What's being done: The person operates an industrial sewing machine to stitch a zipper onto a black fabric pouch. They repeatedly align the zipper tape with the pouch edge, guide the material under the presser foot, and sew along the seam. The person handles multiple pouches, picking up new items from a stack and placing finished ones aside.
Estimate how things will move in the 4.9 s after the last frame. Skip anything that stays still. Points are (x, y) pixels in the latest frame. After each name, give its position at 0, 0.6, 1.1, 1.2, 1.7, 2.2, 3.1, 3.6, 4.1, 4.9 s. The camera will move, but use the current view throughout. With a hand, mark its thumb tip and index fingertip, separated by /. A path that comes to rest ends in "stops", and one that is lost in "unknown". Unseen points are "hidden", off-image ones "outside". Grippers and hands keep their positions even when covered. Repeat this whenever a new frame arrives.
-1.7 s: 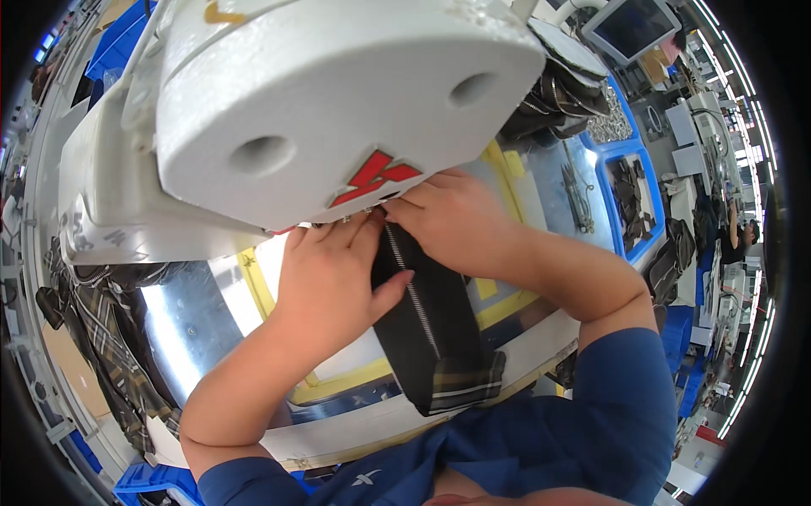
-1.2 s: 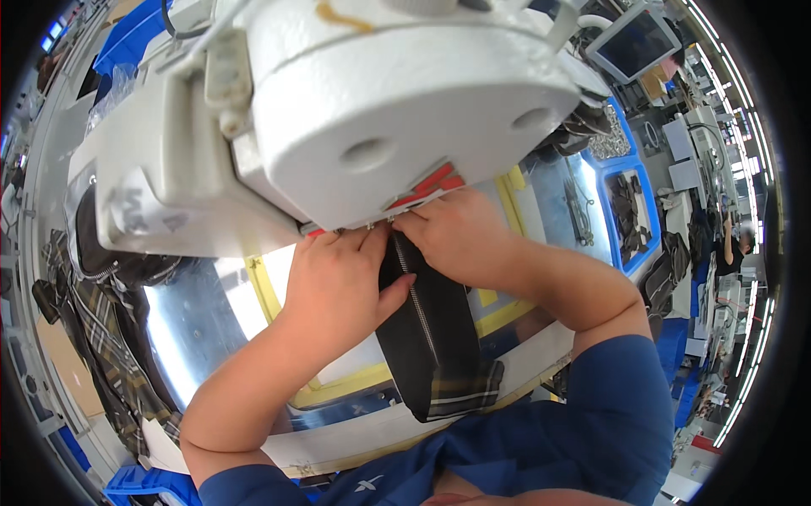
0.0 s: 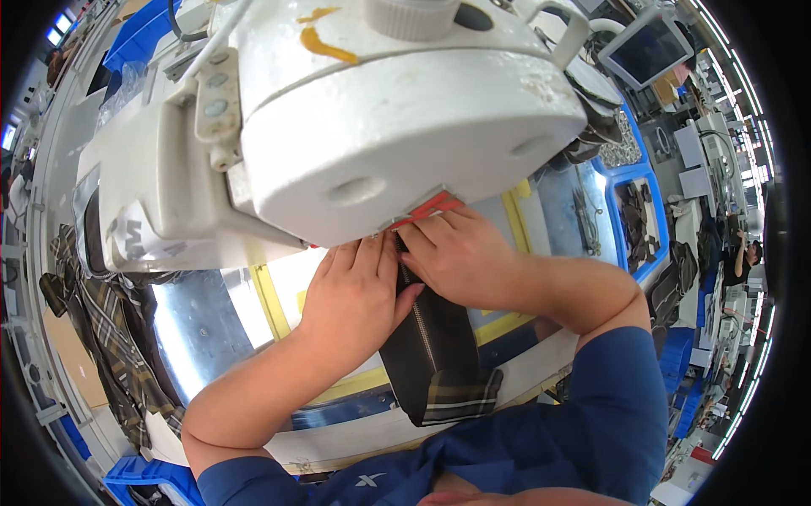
small black pouch with grey lining: (114, 259) (114, 259) (114, 259) (114, 259) (114, 259) (114, 259) (131, 275) (405, 303) (409, 310) (397, 314)
left hand: (411, 291)/(388, 231) (428, 339)/(381, 235) (423, 328)/(381, 224) (423, 326)/(380, 224) (421, 323)/(383, 228) (422, 320)/(381, 225) (95, 330)/(75, 307) (396, 313)/(365, 251) (370, 270)/(367, 250) (355, 258)/(342, 256)
right hand: (407, 259)/(403, 224) (403, 300)/(405, 223) (403, 295)/(406, 217) (402, 296)/(405, 219) (403, 298)/(404, 220) (404, 295)/(404, 214) (394, 291)/(395, 220) (437, 311)/(408, 243) (415, 268)/(408, 245) (402, 249)/(411, 240)

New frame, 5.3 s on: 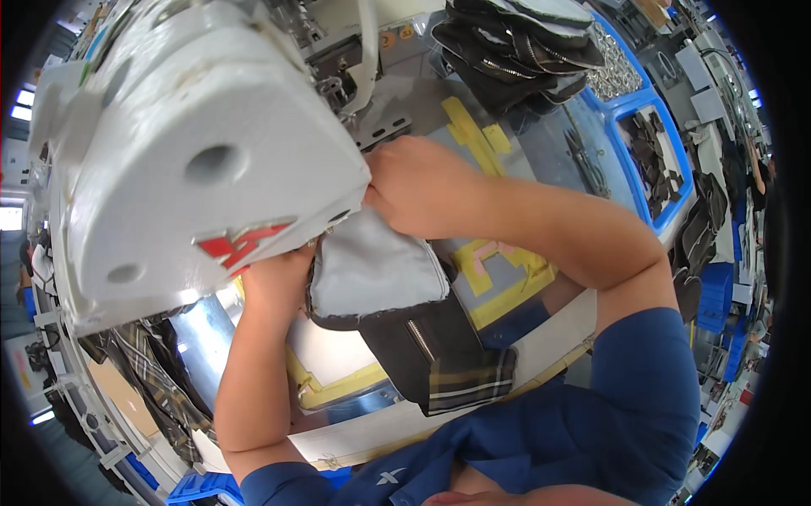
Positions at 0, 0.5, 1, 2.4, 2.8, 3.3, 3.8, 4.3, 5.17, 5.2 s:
small black pouch with grey lining: (376, 266) (367, 269) (356, 268) (371, 266) (366, 261) (367, 253) (375, 261) (389, 261) stops
left hand: (320, 230)/(301, 211) (297, 225)/(288, 216) (296, 229)/(284, 212) (304, 242)/(289, 220) (299, 232)/(286, 216) (294, 239)/(292, 227) (334, 331)/(301, 281) (407, 336)/(372, 259) (403, 317)/(379, 248) (403, 317)/(380, 248)
right hand: (365, 198)/(380, 191) (360, 200)/(376, 196) (357, 195)/(364, 190) (375, 192)/(380, 185) (375, 191)/(376, 185) (365, 188)/(381, 182) (374, 187)/(390, 184) (374, 184)/(395, 179) stops

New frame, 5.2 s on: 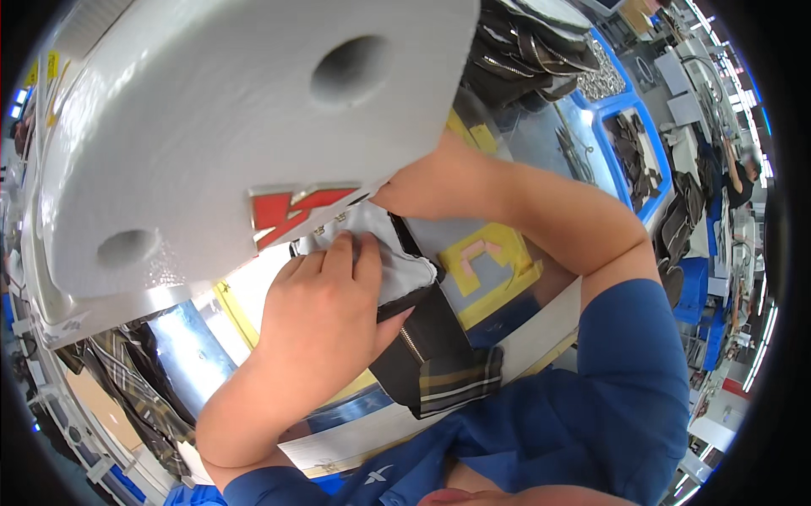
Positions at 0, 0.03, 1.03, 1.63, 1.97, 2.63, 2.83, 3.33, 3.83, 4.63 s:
long black zipper panel with plaid end: (412, 323) (412, 322) (402, 321) (408, 325) (431, 316) (361, 457) (407, 475) outside outside (315, 495)
small black pouch with grey lining: (380, 259) (382, 259) (386, 255) (362, 236) (367, 223) (152, 418) (205, 458) outside outside (460, 462)
left hand: (391, 316)/(365, 244) (391, 316)/(365, 244) (391, 319)/(371, 243) (391, 310)/(378, 241) (403, 291)/(390, 239) (89, 426)/(77, 423) (331, 452)/(299, 417) outside unknown
right hand: (365, 176)/(377, 172) (364, 175)/(375, 171) (373, 172)/(371, 164) (362, 175)/(369, 170) (367, 170)/(377, 163) (437, 390)/(430, 359) (450, 438)/(444, 408) (555, 422)/(455, 386) (451, 469)/(422, 428) (425, 406)/(398, 391)

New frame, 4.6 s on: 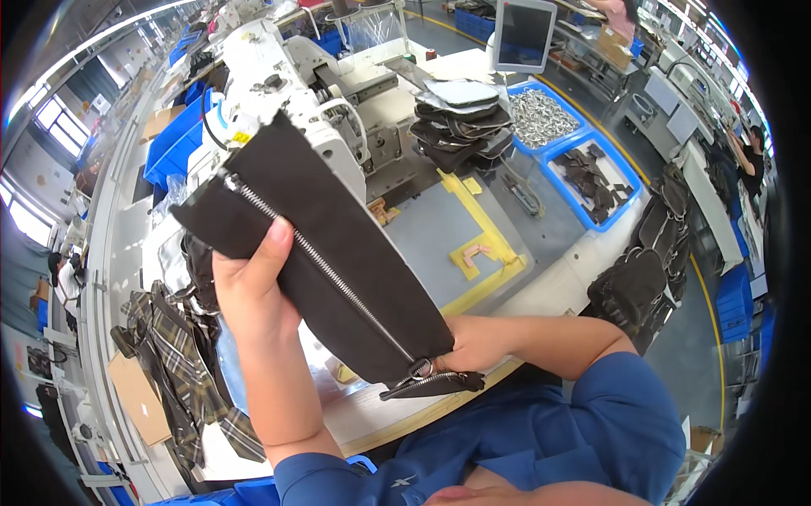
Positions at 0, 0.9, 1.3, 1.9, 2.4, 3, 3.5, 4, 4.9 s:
long black zipper panel with plaid end: (323, 263) (399, 294) (413, 296) (410, 284) (406, 274) (401, 280) (398, 271) (402, 292) (406, 310)
small black pouch with grey lining: (433, 383) (450, 372) (456, 359) (459, 364) (459, 360) (460, 356) (455, 354) (450, 352) (444, 356)
left hand: (279, 223)/(271, 187) (371, 268)/(359, 245) (395, 281)/(384, 257) (402, 302)/(393, 277) (395, 306)/(412, 297) (396, 323)/(412, 315) (393, 312)/(405, 322) (382, 318)/(388, 315) (384, 305)/(384, 316)
right hand: (421, 372)/(403, 363) (381, 261)/(367, 240) (406, 275)/(380, 248) (410, 286)/(390, 258) (403, 283)/(396, 261) (401, 291)/(383, 259) (395, 283)/(378, 254) (415, 277)/(396, 261) (415, 299)/(401, 286)

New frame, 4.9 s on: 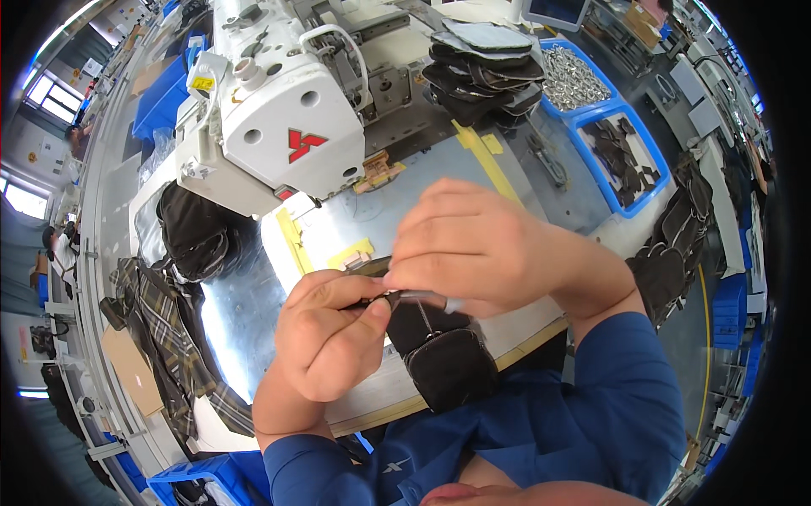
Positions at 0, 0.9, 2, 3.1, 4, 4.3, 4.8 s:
long black zipper panel with plaid end: (408, 306) (386, 298) (410, 286) (414, 296) (411, 272) (423, 272) (424, 266)
small black pouch with grey lining: (451, 368) (444, 369) (455, 365) (455, 369) (462, 385) (471, 379) (473, 363)
left hand: (381, 295)/(380, 314) (367, 332)/(371, 312) (339, 307)/(358, 236) (409, 266)/(402, 251) (389, 210)/(378, 202) (405, 255)/(368, 207) (420, 271)/(385, 200)
right hand: (420, 292)/(404, 278) (423, 325)/(420, 311) (405, 267)/(407, 245) (414, 259)/(414, 249) (397, 194)/(407, 190) (399, 194)/(417, 187) (400, 194)/(409, 176)

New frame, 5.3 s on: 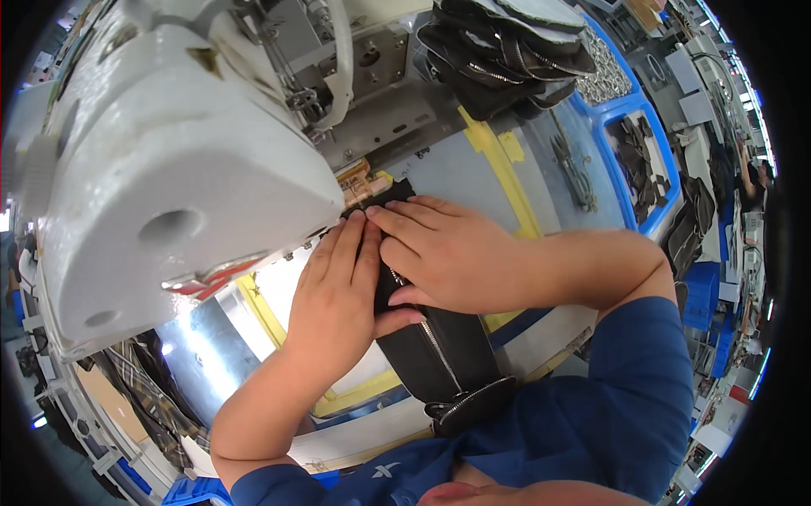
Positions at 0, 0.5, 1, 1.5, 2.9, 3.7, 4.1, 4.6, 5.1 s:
small dark fabric tab: hidden hidden hidden hidden (624, 117) (515, 163) (377, 226) (372, 221) hidden
left hand: (411, 315)/(371, 223) (410, 316)/(375, 222) (406, 322)/(372, 229) (408, 318)/(371, 226) (401, 302)/(368, 216) (418, 315)/(403, 253) (418, 319)/(405, 261) (419, 321)/(403, 261) (409, 303)/(370, 235)
right hand: (400, 293)/(384, 238) (403, 291)/(385, 234) (401, 294)/(384, 237) (402, 293)/(384, 237) (621, 125)/(628, 119) (398, 208)/(388, 198) (407, 242)/(397, 228) (405, 236)/(385, 223) (398, 237)/(383, 227)

